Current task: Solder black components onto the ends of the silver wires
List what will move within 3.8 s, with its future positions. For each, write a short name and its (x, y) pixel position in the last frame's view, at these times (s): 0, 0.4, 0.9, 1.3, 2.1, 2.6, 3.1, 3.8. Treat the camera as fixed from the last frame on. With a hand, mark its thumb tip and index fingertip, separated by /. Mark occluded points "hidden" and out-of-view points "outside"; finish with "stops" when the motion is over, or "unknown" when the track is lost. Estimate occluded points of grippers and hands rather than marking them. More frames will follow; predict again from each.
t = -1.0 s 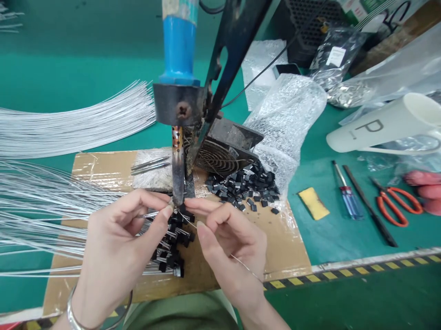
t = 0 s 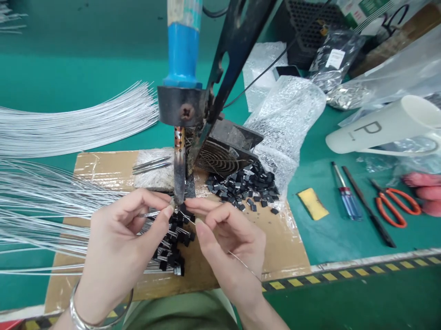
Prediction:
right hand: (194, 222)/(203, 237) (192, 223)/(202, 237) (191, 223)/(199, 237) (191, 223)/(199, 237) (190, 221)/(196, 237) (191, 220)/(195, 238) (190, 221)/(193, 238) (190, 221)/(191, 235)

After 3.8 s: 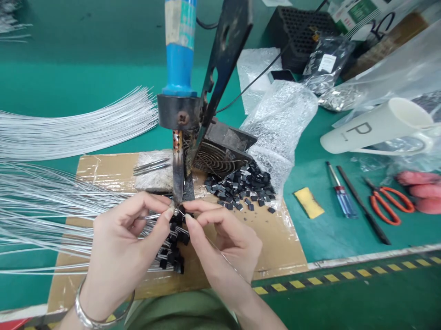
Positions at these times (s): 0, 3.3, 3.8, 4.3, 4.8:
thin solder wire: (222, 254) (253, 264) (230, 266) (231, 261) (226, 271)
silver wire lead: hidden (105, 254) (127, 245) (129, 251) (153, 252)
left hand: (170, 213)/(172, 218) (114, 246)/(97, 263) (114, 246)/(106, 254) (119, 237)/(110, 260) unknown
right hand: (189, 220)/(190, 233) (238, 240)/(218, 254) (186, 257)/(199, 266) (187, 258)/(200, 265) (182, 258)/(193, 277)

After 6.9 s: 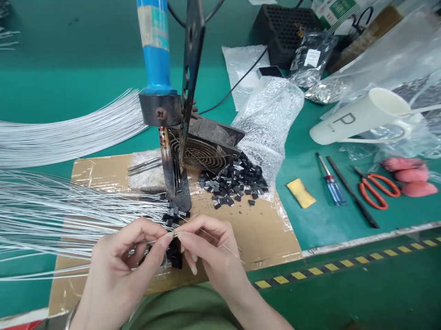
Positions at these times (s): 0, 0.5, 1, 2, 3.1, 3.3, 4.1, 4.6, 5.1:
thin solder wire: (217, 241) (217, 240) (216, 242) (220, 243) (223, 239) (223, 240) (224, 236) (280, 231) (250, 228)
silver wire lead: (147, 242) (146, 241) (149, 239) (148, 238) (151, 239) (151, 239) (147, 231) stops
small black component: (252, 203) (252, 203) (252, 203) (252, 203) (252, 203) (252, 203) (252, 203) (249, 201) (217, 213)
left hand: (169, 236)/(168, 246) (166, 235)/(164, 245) (165, 231)/(165, 239) (166, 231)/(165, 237) (166, 233)/(165, 241) (166, 231)/(167, 240) (164, 227)/(163, 229) (163, 225)/(160, 222) (162, 224)/(158, 226)
right hand: (177, 235)/(178, 239) (180, 232)/(176, 238) (181, 228)/(176, 234) (180, 230)/(177, 233) (181, 229)/(181, 239) (182, 227)/(179, 235) (209, 215)/(195, 217) (248, 202)/(250, 205) (216, 213)/(217, 214)

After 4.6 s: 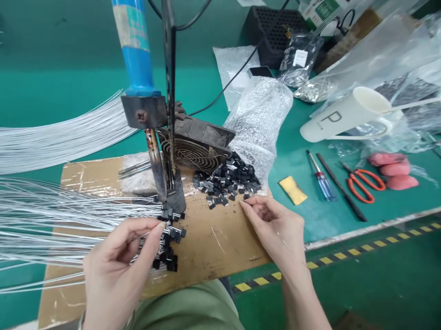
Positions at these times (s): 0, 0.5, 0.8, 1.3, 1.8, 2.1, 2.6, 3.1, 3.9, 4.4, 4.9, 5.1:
thin solder wire: (274, 229) (243, 228) (227, 246) (218, 245) (217, 249) (219, 254) (212, 253) (213, 248) stops
silver wire lead: (141, 237) (141, 236) (143, 238) (144, 239) (145, 239) (143, 231) (139, 224) (137, 217) stops
small black component: (243, 201) (211, 214) (177, 219) (172, 228) (173, 224) (168, 214) (168, 210) (166, 206) stops
left hand: (157, 228)/(155, 225) (156, 227)/(152, 229) (161, 233)/(158, 237) (168, 234)/(164, 238) (166, 230)/(165, 237) (164, 225)/(164, 230) (161, 217)/(162, 221) (161, 211)/(160, 215) stops
right hand: (243, 202)/(244, 204) (210, 214)/(211, 215) (181, 221)/(178, 223) (172, 228)/(169, 229) (191, 222)/(172, 218) (205, 223)/(198, 210) (185, 229)/(193, 240) (181, 222)/(190, 233) stops

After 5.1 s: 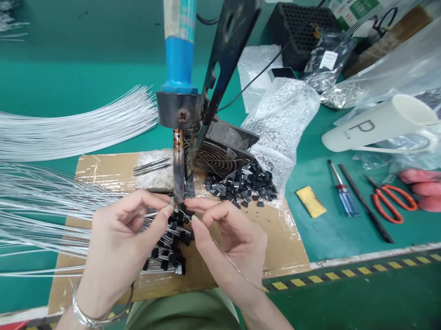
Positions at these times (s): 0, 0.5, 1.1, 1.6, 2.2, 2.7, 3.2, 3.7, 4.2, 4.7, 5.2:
right hand: (192, 221)/(202, 235) (190, 222)/(200, 236) (190, 221)/(198, 235) (191, 221)/(198, 234) (191, 220)/(196, 233) (190, 221)/(194, 233) (189, 220)/(191, 233) (189, 220)/(191, 232) stops

